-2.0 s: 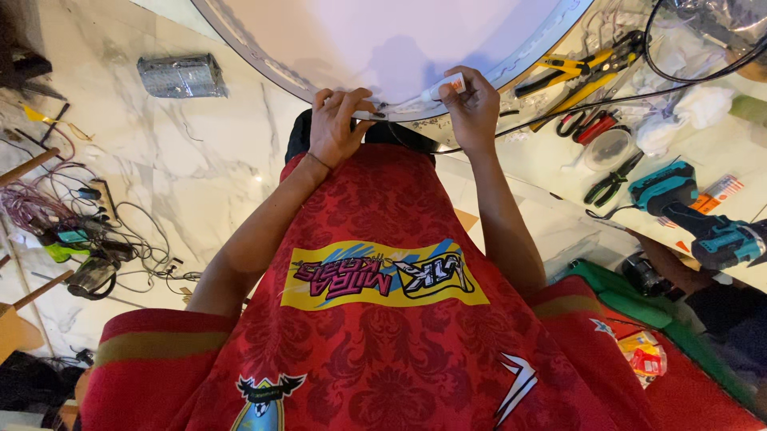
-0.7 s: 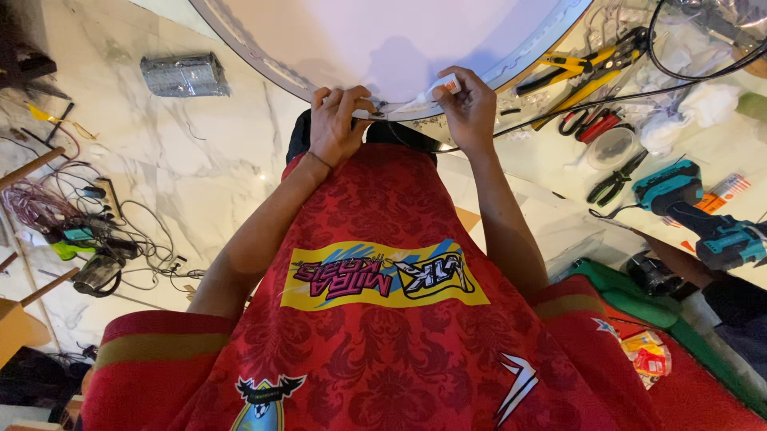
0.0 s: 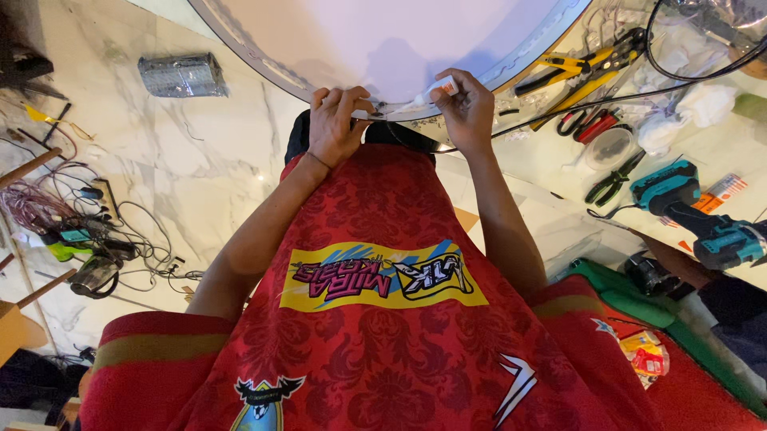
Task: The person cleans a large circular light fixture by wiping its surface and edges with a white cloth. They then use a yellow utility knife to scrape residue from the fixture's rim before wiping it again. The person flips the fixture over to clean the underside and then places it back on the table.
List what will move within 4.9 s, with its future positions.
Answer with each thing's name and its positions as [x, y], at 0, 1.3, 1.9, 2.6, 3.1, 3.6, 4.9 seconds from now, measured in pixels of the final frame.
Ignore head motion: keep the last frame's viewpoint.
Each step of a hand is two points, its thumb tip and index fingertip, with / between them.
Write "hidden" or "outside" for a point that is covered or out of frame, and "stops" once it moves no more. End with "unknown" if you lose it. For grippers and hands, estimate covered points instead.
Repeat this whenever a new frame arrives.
small white glue bottle: [437, 90] [541, 114] [557, 158] [540, 178] [481, 171] [478, 162] [468, 145]
right hand: [432, 89]/[436, 81] [542, 125]/[549, 98] [549, 146]/[566, 151] [536, 164]/[566, 176] [480, 159]/[485, 161] [494, 156]/[484, 156] [464, 134]/[465, 136]

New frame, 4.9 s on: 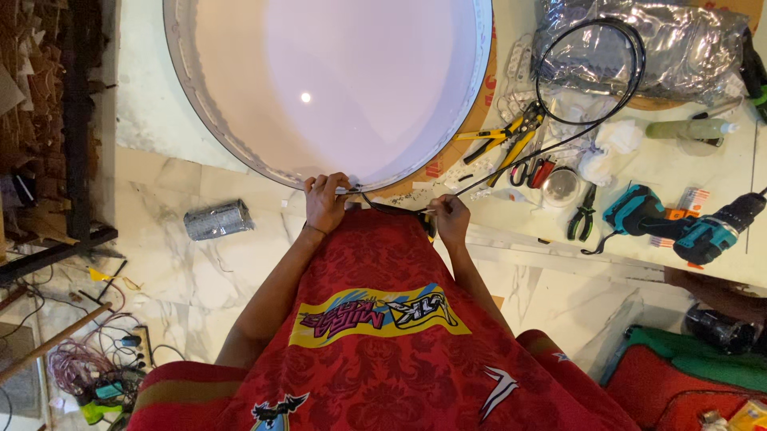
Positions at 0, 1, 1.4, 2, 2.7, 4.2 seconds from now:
white cloth: [611, 146] [611, 146] [655, 152] [555, 124] [459, 100] outside
left hand: [348, 196]/[347, 181] [347, 194]/[346, 181] [343, 196]/[344, 181] [342, 198]/[342, 182] [297, 198]/[296, 204] [180, 74]/[169, 67]
right hand: [434, 198]/[436, 200] [588, 143]/[615, 125] [655, 168]/[679, 161] [555, 136]/[571, 129] [465, 104]/[473, 97] outside

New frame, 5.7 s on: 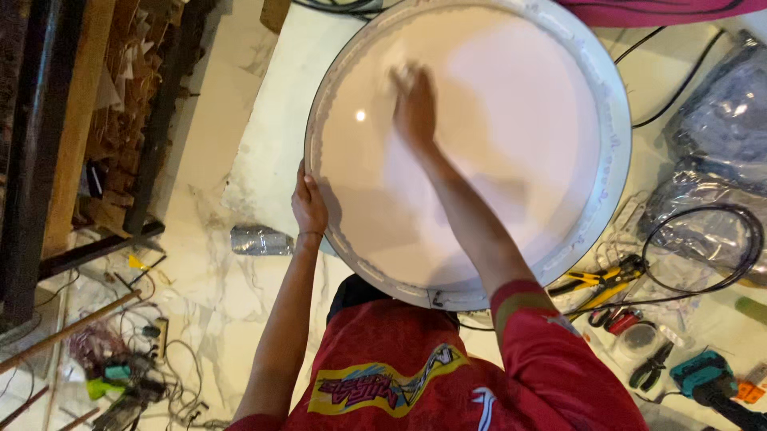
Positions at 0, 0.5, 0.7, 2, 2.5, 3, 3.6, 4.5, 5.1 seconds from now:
white cloth: [404, 66] [369, 78] [372, 57] [397, 30] [429, 42] stops
yellow utility knife: [582, 277] [582, 277] [582, 277] [582, 277] [582, 277] [582, 277] [582, 277] [558, 217] [605, 257]
left hand: [306, 176]/[302, 161] [306, 174]/[303, 158] [306, 173]/[303, 159] [306, 172]/[302, 157] [304, 173]/[302, 157] [304, 172]/[302, 157] [285, 177]/[287, 165] [262, 191]/[266, 190] [309, 172]/[308, 161]
right hand: [407, 89]/[394, 68] [359, 86]/[345, 70] [361, 68]/[355, 59] [376, 56]/[379, 37] [355, 79]/[339, 67] [354, 80]/[344, 61] [332, 200]/[337, 200] [541, 221]/[545, 210] [612, 253]/[614, 244]

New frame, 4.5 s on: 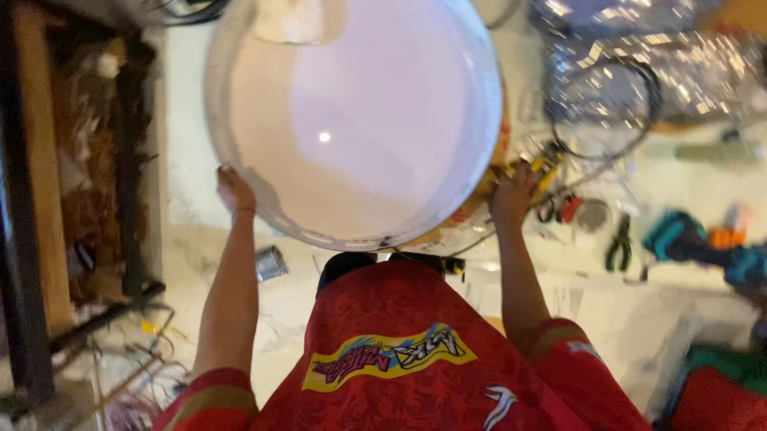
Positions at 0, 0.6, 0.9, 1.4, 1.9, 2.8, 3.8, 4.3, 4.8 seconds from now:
yellow utility knife: [508, 175] [530, 189] [386, 114] [345, 99] [330, 70] [281, 31] [278, 26] [280, 34] [276, 33]
left hand: [224, 168]/[230, 170] [266, 146]/[267, 139] [268, 148]/[267, 139] [250, 152]/[257, 143] [276, 162]/[259, 151] [269, 135]/[266, 113] [261, 132]/[256, 115] stops
right hand: [494, 181]/[497, 171] [541, 183]/[544, 177] [398, 132]/[393, 117] [366, 118]/[358, 109] [356, 98]/[347, 90] [311, 56]/[303, 46] [298, 46]/[295, 48] [294, 53]/[293, 51] [295, 54]/[293, 54]

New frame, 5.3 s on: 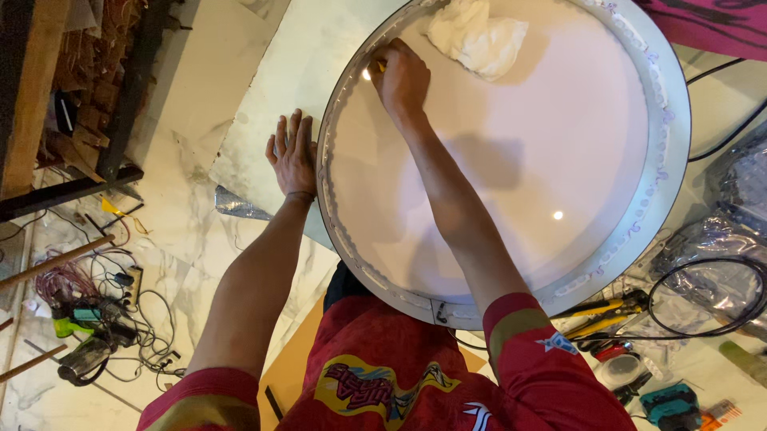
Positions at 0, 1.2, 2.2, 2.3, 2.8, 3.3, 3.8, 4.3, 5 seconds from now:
yellow utility knife: [382, 67] [379, 70] [379, 68] [373, 72] [369, 76] [367, 81] [361, 94] [354, 110] [352, 121]
right hand: [374, 63]/[373, 63] [373, 67]/[369, 72] [372, 63]/[371, 62] [363, 68]/[363, 70] [360, 74]/[360, 74] [360, 73]/[359, 74] [349, 90]/[355, 91] [344, 109]/[346, 109] [342, 124]/[346, 126]

